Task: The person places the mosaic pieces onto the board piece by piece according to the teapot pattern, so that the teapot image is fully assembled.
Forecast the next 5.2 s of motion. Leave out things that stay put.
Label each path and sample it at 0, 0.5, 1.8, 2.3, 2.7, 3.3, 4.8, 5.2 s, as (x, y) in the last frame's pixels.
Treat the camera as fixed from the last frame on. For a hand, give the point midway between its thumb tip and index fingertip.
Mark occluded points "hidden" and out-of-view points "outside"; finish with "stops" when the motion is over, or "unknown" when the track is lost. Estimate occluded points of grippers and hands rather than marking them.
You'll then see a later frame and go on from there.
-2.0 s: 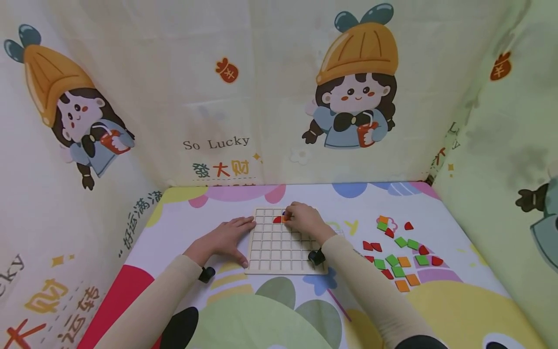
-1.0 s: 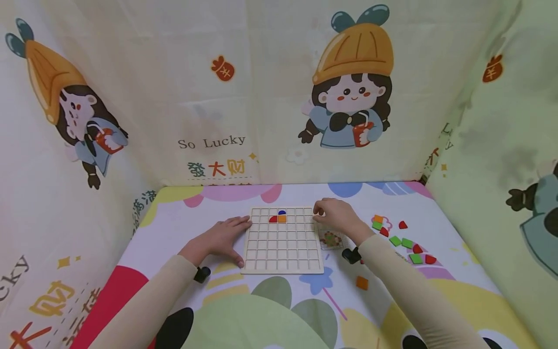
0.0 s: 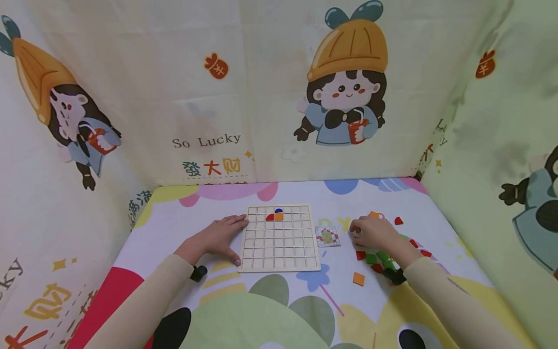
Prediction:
red quarter-circle mosaic piece: (358, 243) (360, 241) (340, 230) (328, 226) (321, 219) (307, 212) (287, 217) (287, 217)
right hand: (355, 239) (359, 249) (339, 235) (328, 231) (319, 226) (304, 218) (286, 220) (291, 219)

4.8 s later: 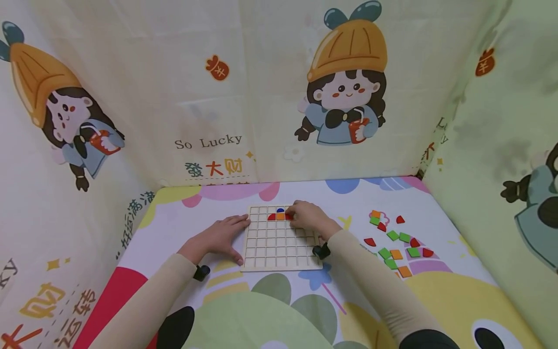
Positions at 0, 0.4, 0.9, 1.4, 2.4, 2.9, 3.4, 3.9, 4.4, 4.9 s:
green square mosaic piece: (374, 221) (374, 221) (374, 221) (374, 221) (374, 221) (374, 221) (374, 221) (366, 223) (359, 224) (343, 218)
right hand: (287, 220) (292, 219) (320, 224) (351, 235) (369, 243) (371, 244) (379, 226) (370, 228) (361, 227) (345, 222)

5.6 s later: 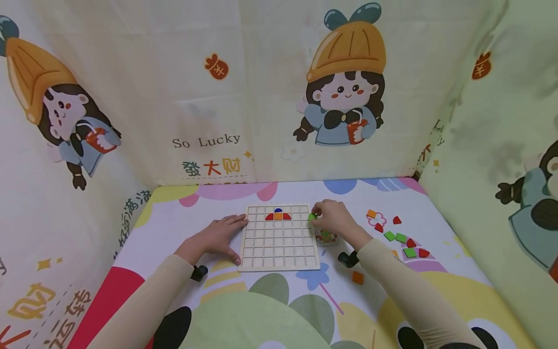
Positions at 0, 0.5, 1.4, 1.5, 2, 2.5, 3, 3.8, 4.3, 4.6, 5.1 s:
green square mosaic piece: (312, 217) (292, 217) (269, 224) stops
right hand: (313, 220) (291, 220) (270, 225) (269, 226) (268, 228) (282, 231) (321, 237) (370, 263) (369, 265) (368, 265) (367, 261)

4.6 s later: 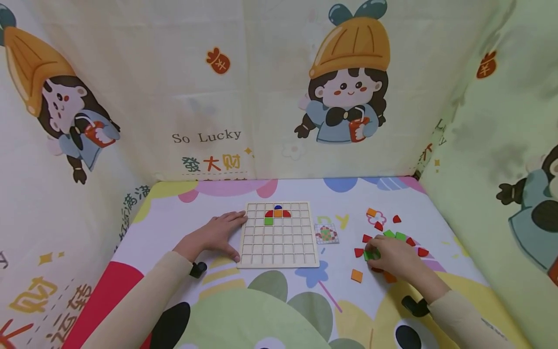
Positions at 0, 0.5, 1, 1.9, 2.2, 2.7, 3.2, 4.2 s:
green square mosaic piece: (369, 255) (368, 251) (359, 246) (341, 240) (334, 238) (321, 234) (303, 230) (280, 221)
right hand: (368, 264) (367, 259) (360, 251) (341, 245) (333, 243) (322, 239) (301, 233) (278, 225)

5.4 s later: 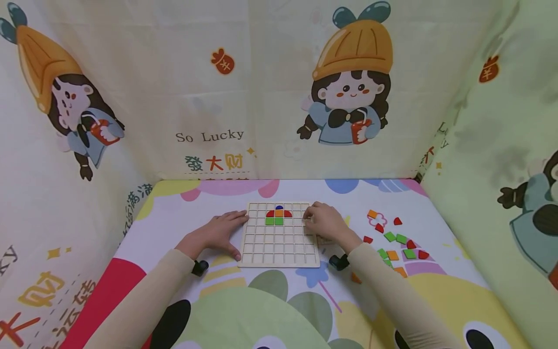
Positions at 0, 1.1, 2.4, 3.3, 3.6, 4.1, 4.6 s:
green square mosaic piece: (390, 236) (387, 235) (376, 231) (327, 222) (319, 218) (298, 216) (288, 218)
right hand: (305, 223) (383, 240) (374, 236) (328, 224) (319, 220) (298, 218) (287, 219)

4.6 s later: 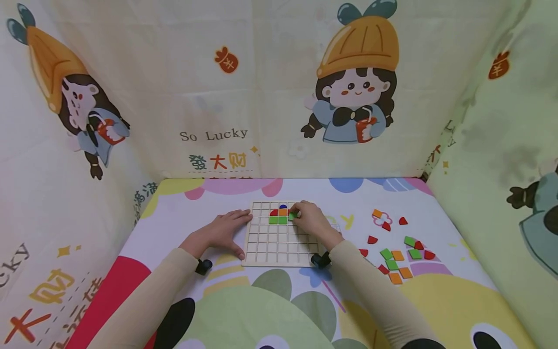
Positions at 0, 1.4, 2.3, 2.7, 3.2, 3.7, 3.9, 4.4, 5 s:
red quarter-circle mosaic piece: (372, 239) (372, 239) hidden hidden (370, 236) (369, 234) (367, 233) (350, 223) (329, 218)
right hand: (291, 218) (288, 234) (338, 232) (368, 245) (372, 244) (369, 243) (366, 241) (350, 228) (329, 222)

